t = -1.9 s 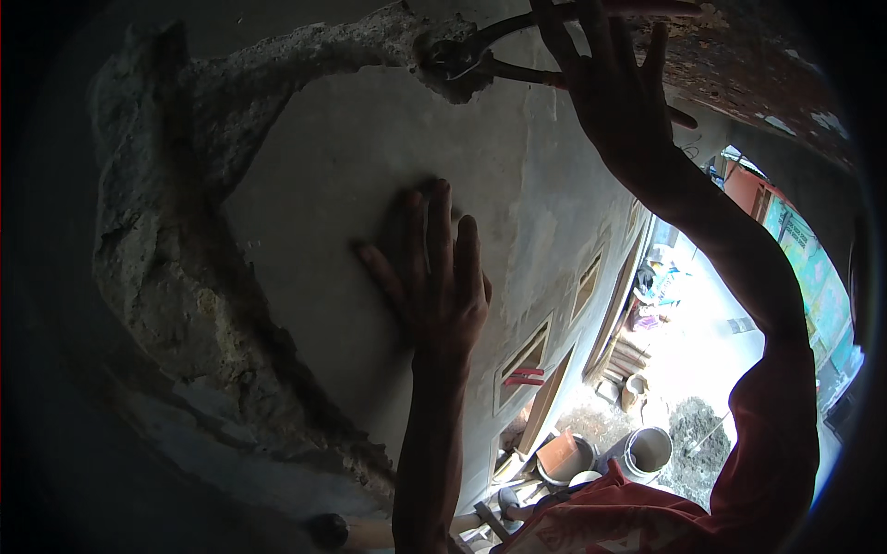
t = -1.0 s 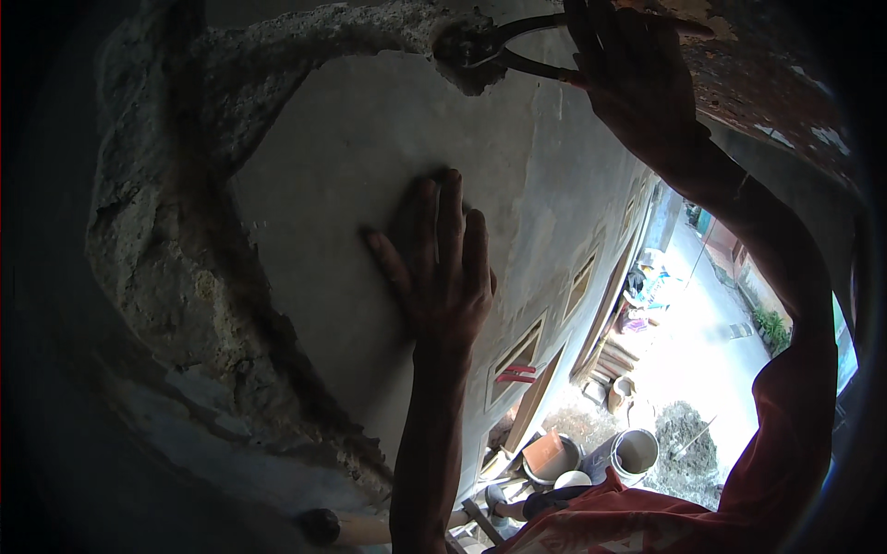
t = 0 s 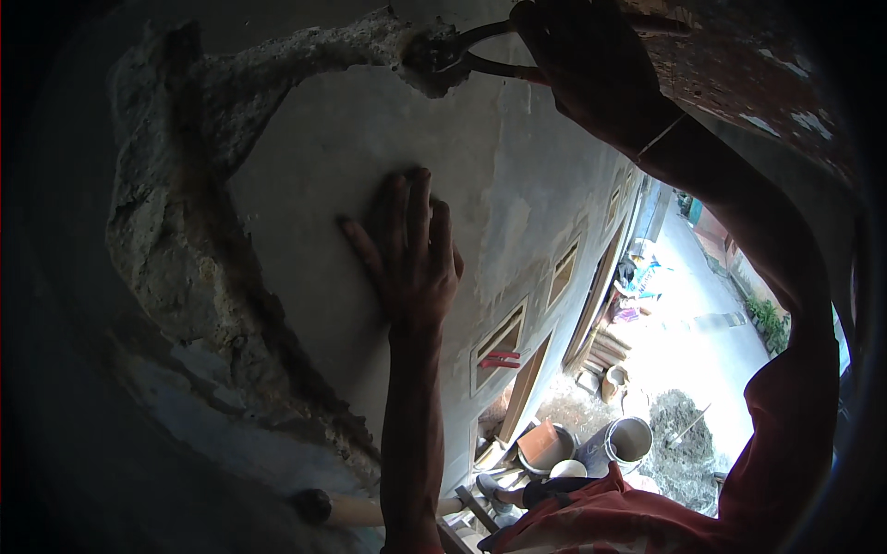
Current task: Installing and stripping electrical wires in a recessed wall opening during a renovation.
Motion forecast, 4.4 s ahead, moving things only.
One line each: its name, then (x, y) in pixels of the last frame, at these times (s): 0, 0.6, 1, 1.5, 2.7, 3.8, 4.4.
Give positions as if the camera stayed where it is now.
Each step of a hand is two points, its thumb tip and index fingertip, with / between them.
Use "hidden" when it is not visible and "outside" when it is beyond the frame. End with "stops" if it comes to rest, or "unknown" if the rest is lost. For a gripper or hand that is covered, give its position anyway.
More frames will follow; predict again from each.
red-handled pincers: (524, 50) (536, 67) (529, 72) (526, 67) stops
right hand: (550, 63)/(547, 19) (552, 85)/(551, 45) (539, 90)/(538, 50) (543, 83)/(535, 46) (538, 77)/(538, 46) (549, 84)/(539, 19) (543, 86)/(531, 22)

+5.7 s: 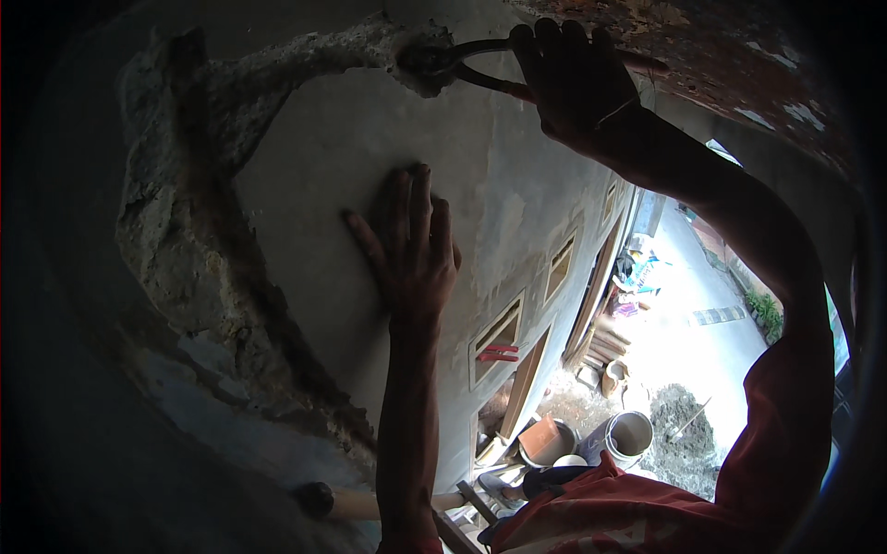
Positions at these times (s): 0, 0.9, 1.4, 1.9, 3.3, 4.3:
red-handled pincers: (520, 68) (500, 77) (506, 113) hidden (503, 125) (490, 86)
left hand: (431, 221)/(437, 209) (431, 220)/(436, 209) (433, 219)/(439, 209) (405, 208)/(414, 201) (521, 154)/(501, 168) (508, 99)/(506, 110)
right hand: (533, 80)/(522, 32) (525, 119)/(529, 85) (516, 146)/(520, 109) (640, 200)/(639, 161) (547, 109)/(544, 125) (513, 73)/(514, 77)

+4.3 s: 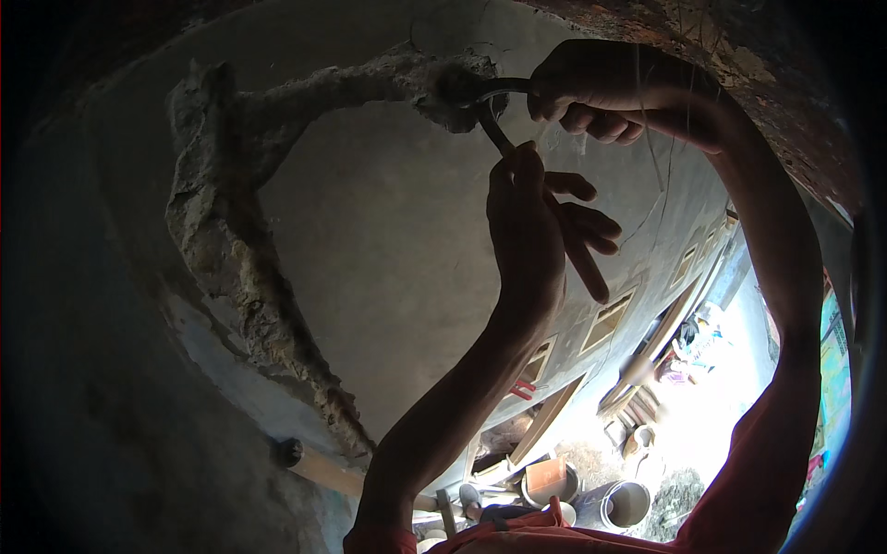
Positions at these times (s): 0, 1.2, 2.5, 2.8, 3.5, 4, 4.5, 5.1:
red-handled pincers: (520, 127) (501, 126) (466, 139) (488, 145) (492, 141) (504, 140) (534, 130) (547, 129)
left hand: (526, 148)/(540, 155) (471, 156)/(505, 138) (429, 148)/(456, 163) (478, 150)/(506, 174) (509, 129)/(544, 131) (530, 125)/(554, 131) (557, 125)/(557, 104) (545, 149)/(539, 165)
right hand: (548, 115)/(551, 119) (549, 112)/(551, 108) (532, 152)/(541, 144) (531, 159)/(535, 151) (508, 214)/(538, 132) (541, 224)/(540, 130) (575, 184)/(566, 115) (598, 182)/(568, 110)

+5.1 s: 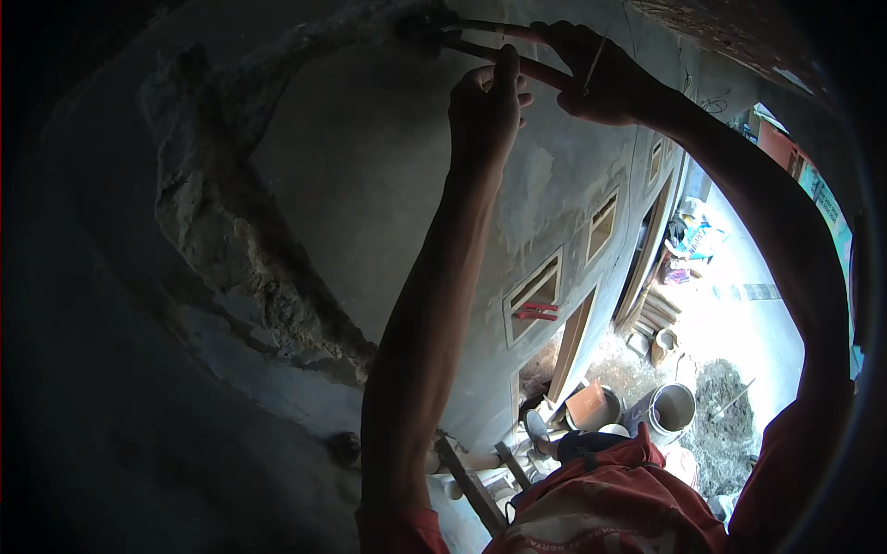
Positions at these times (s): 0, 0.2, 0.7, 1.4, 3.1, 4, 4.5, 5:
red-handled pincers: (510, 46) (521, 47) (525, 46) (526, 53) (502, 74) (520, 84) stops
left hand: (516, 60)/(511, 80) (389, 134)/(370, 113) (226, 183)/(189, 165) (229, 181)/(206, 169) (226, 182)/(205, 180) (241, 179)/(221, 172) (237, 181)/(216, 173) (232, 180)/(211, 172)
right hand: (568, 82)/(524, 26) (575, 88)/(551, 32) (565, 80)/(549, 38) (571, 70)/(540, 28) (586, 237)/(555, 174) (549, 130)/(528, 120) (555, 153)/(515, 110) (562, 159)/(506, 104)

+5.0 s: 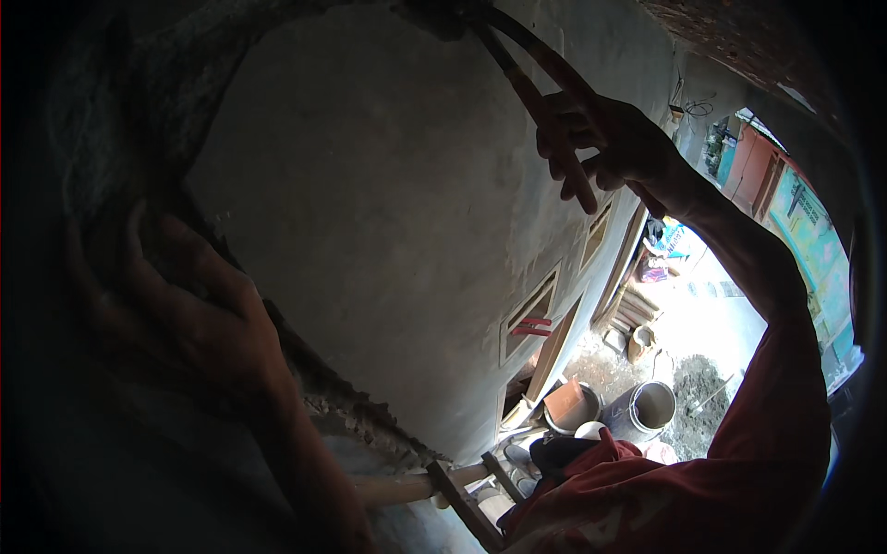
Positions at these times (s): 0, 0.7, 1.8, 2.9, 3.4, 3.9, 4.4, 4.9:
red-handled pincers: (549, 86) (537, 106) (514, 96) (517, 103) (539, 75) (520, 88) (517, 317) (541, 395)
left hand: (168, 217)/(141, 206) (168, 224)/(140, 216) (581, 125)/(536, 136) (582, 144)/(531, 128) (581, 73)/(544, 99) (541, 51)/(514, 85) (534, 349)/(509, 311) (543, 403)/(523, 375)
right hand: (602, 185)/(530, 106) (560, 167)/(514, 145) (555, 202)/(524, 179) (564, 220)/(509, 132) (583, 111)/(534, 120) (549, 93)/(516, 116) (571, 322)/(560, 296) (557, 418)/(543, 424)

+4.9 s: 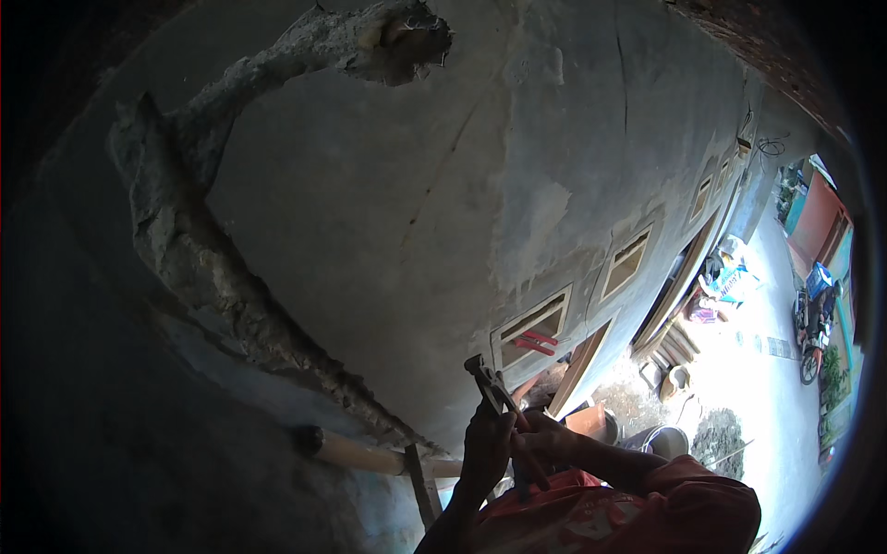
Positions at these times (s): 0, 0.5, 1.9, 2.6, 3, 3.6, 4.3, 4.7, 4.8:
red-handled pincers: (506, 411) (559, 404) (554, 381) (657, 201) (624, 166) (564, 13) (535, 7) (487, 36) (486, 47)
left hand: (504, 419)/(496, 388) (355, 59)/(372, 20) (400, 35)/(390, 17) (401, 32)/(401, 6) (401, 36)/(408, 9) (379, 38)/(387, 12) (393, 55)/(389, 34) (488, 49)/(545, 70) (474, 64)/(530, 79)
right hand: (512, 438)/(501, 439) (546, 421)/(535, 427) (545, 393)/(534, 400) (647, 222)/(641, 219) (621, 186)/(615, 189) (581, 44)/(586, 38) (568, 26)/outside (537, 75)/outside (527, 108)/(517, 2)

